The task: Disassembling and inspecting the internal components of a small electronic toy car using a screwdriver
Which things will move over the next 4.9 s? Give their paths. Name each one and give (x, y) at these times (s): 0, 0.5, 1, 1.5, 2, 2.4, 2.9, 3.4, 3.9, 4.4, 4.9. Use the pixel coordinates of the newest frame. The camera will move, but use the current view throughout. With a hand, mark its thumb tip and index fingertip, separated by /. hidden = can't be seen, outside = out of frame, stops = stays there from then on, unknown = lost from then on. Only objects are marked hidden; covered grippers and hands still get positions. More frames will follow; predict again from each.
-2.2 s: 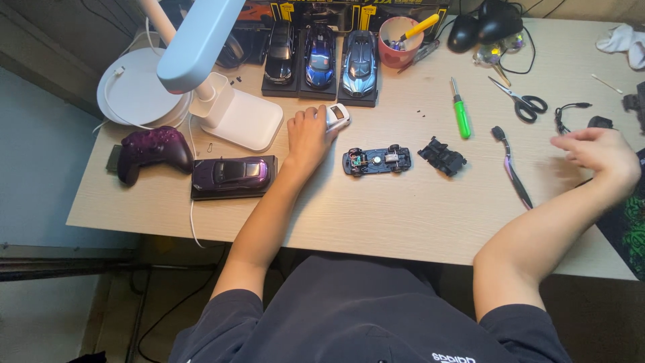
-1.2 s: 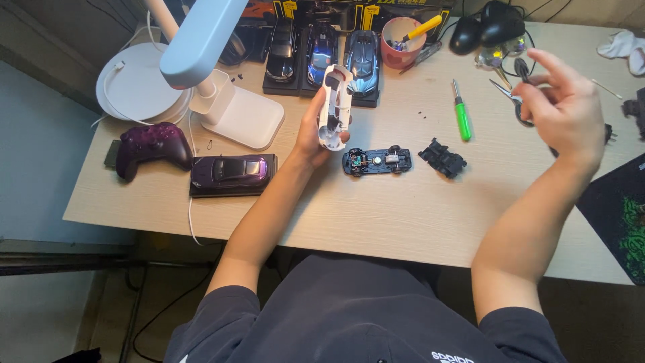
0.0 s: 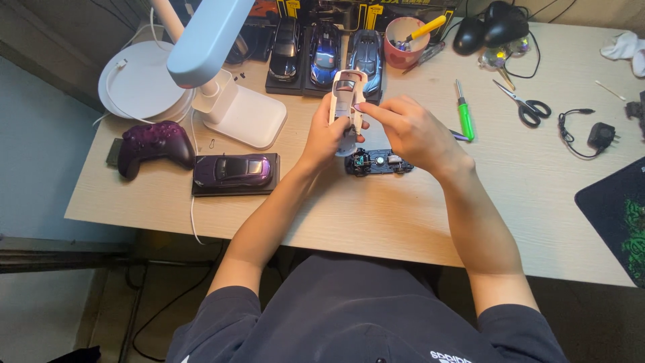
purple and black toothbrush: (369, 110) (373, 106) (379, 118) (363, 128) (360, 139) (373, 125) (407, 102) (378, 114) (369, 107) (366, 115) (365, 124)
left hand: (349, 121)/(350, 90) (351, 117)/(351, 93) (349, 104)/(354, 94) (338, 99)/(357, 93) (346, 103)/(361, 93) (350, 118)/(354, 100) (353, 125)/(350, 87) stops
right hand: (385, 115)/(359, 105) (390, 112)/(367, 103) (368, 128)/(364, 103) (353, 132)/(358, 129) (352, 138)/(352, 137) (369, 130)/(362, 110) (405, 114)/(404, 91) (386, 111)/(376, 109) (383, 115)/(365, 106) (378, 124)/(362, 116) (380, 134)/(362, 127)

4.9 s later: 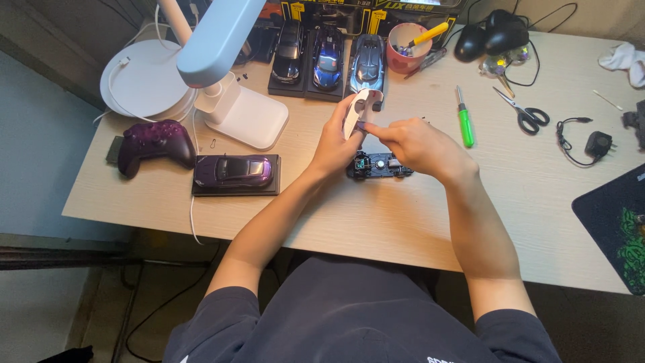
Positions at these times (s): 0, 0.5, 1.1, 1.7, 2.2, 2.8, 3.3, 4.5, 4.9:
white toy car body shell: (358, 115) (360, 115) (362, 116) (361, 115) (361, 116) (361, 116) (359, 120) (366, 127) (365, 123)
purple and black toothbrush: (367, 127) (372, 114) (375, 118) (377, 111) (372, 121) (371, 128) (405, 108) (388, 112) (391, 115)
left hand: (357, 131)/(358, 97) (360, 128)/(361, 94) (361, 130)/(365, 96) (356, 133)/(361, 97) (360, 130)/(362, 97) (361, 130)/(363, 98) (356, 134)/(357, 87) (362, 146)/(377, 100) (358, 139)/(368, 94)
right hand: (382, 138)/(364, 130) (387, 128)/(371, 120) (391, 129)/(376, 122) (391, 123)/(374, 114) (387, 132)/(369, 124) (388, 138)/(370, 130) (399, 111)/(395, 105) (393, 120)/(386, 122) (400, 123)/(388, 119)

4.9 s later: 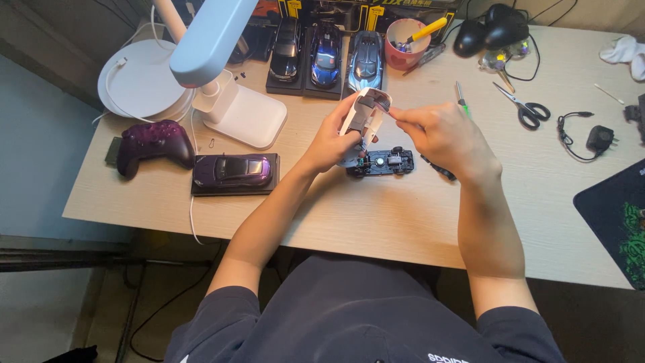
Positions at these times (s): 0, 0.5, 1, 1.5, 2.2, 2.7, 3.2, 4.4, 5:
white toy car body shell: (364, 121) (365, 120) (363, 119) (362, 119) (363, 120) (362, 118) (361, 118) (362, 110) (354, 107)
purple and black toothbrush: (389, 112) (389, 109) (392, 108) (390, 120) (392, 108) (391, 107) (383, 122) (381, 123) (372, 130)
left hand: (357, 137)/(367, 91) (357, 137)/(366, 92) (355, 135)/(363, 91) (352, 133)/(361, 92) (354, 135)/(363, 91) (356, 134)/(365, 89) (352, 132)/(361, 91) (352, 113)/(352, 80) (343, 106)/(340, 74)
right hand: (399, 120)/(387, 116) (398, 119)/(387, 116) (407, 120)/(398, 118) (405, 130)/(399, 131) (408, 117)/(403, 121) (405, 117)/(403, 122) (399, 132)/(397, 136) (384, 126)/(373, 117) (375, 137)/(365, 129)

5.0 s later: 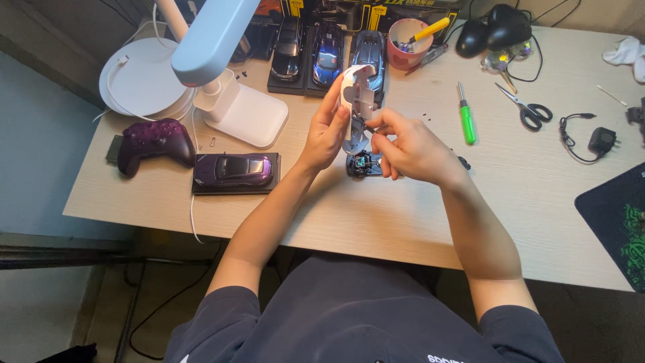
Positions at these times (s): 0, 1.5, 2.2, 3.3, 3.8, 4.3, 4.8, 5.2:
white toy car body shell: (356, 107) (339, 106) (340, 106) (333, 103) (332, 102) (336, 105) (339, 106) (354, 113)
purple and black toothbrush: (374, 130) (362, 138) (366, 135) (349, 150) (351, 142) (355, 147) (388, 112) (377, 110)
left hand: (345, 106)/(342, 74) (311, 92)/(336, 71) (314, 96)/(338, 77) (306, 97)/(328, 77) (305, 92)/(322, 71) (309, 95)/(328, 74) (313, 94)/(332, 72) (338, 102)/(351, 82)
right hand: (378, 137)/(367, 129) (375, 142)/(378, 148) (377, 137)/(381, 144) (355, 155)/(354, 158) (363, 148)/(363, 150) (368, 151)/(366, 153) (402, 123)/(392, 121) (394, 120)/(382, 120)

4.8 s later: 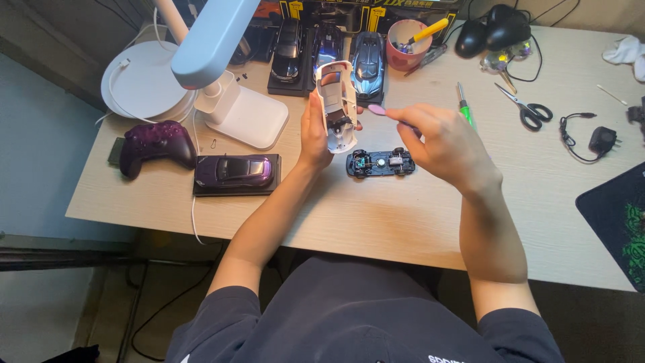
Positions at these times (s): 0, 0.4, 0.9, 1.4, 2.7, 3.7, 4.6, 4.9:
white toy car body shell: (338, 107) (353, 114) (358, 116) (359, 118) (355, 118) (353, 113) (351, 101) (353, 102)
purple and black toothbrush: (386, 113) (376, 111) (372, 123) (370, 120) (364, 121) (389, 103) (370, 92) (362, 112)
left hand: (312, 96)/(331, 73) (336, 104)/(350, 84) (344, 108)/(353, 88) (344, 110)/(354, 90) (337, 106)/(354, 88) (339, 101)/(351, 84) (366, 132)/(347, 86) (368, 133)/(348, 88)
right hand: (401, 124)/(390, 122) (392, 121)/(381, 120) (389, 132)/(377, 134) (384, 126)/(371, 128) (382, 130)/(366, 128) (405, 115)/(393, 111) (386, 112)/(371, 94) (384, 126)/(367, 114)

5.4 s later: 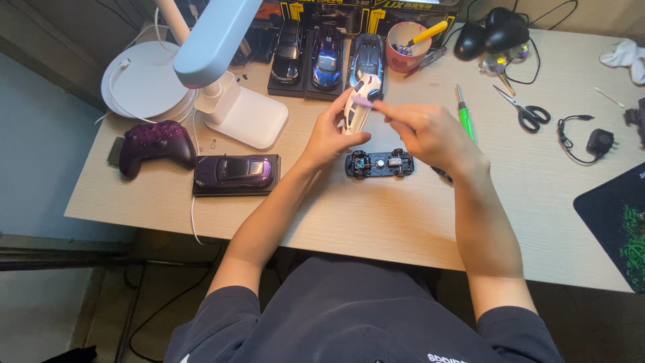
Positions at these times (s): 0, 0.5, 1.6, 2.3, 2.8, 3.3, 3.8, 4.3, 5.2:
purple and black toothbrush: (371, 104) (370, 107) (358, 129) (381, 91) (375, 91) (354, 118) (348, 133) (369, 99) (355, 126)
left hand: (369, 138)/(353, 89) (371, 137)/(353, 89) (374, 139)/(358, 92) (363, 129)/(344, 86) (364, 127)/(336, 82) stops
right hand: (390, 121)/(375, 107) (389, 126)/(373, 112) (382, 140)/(361, 132) (400, 115)/(384, 96) (390, 114)/(376, 95) (374, 132)/(356, 119) (369, 145)/(349, 136) (387, 117)/(370, 101) (379, 137)/(357, 128)

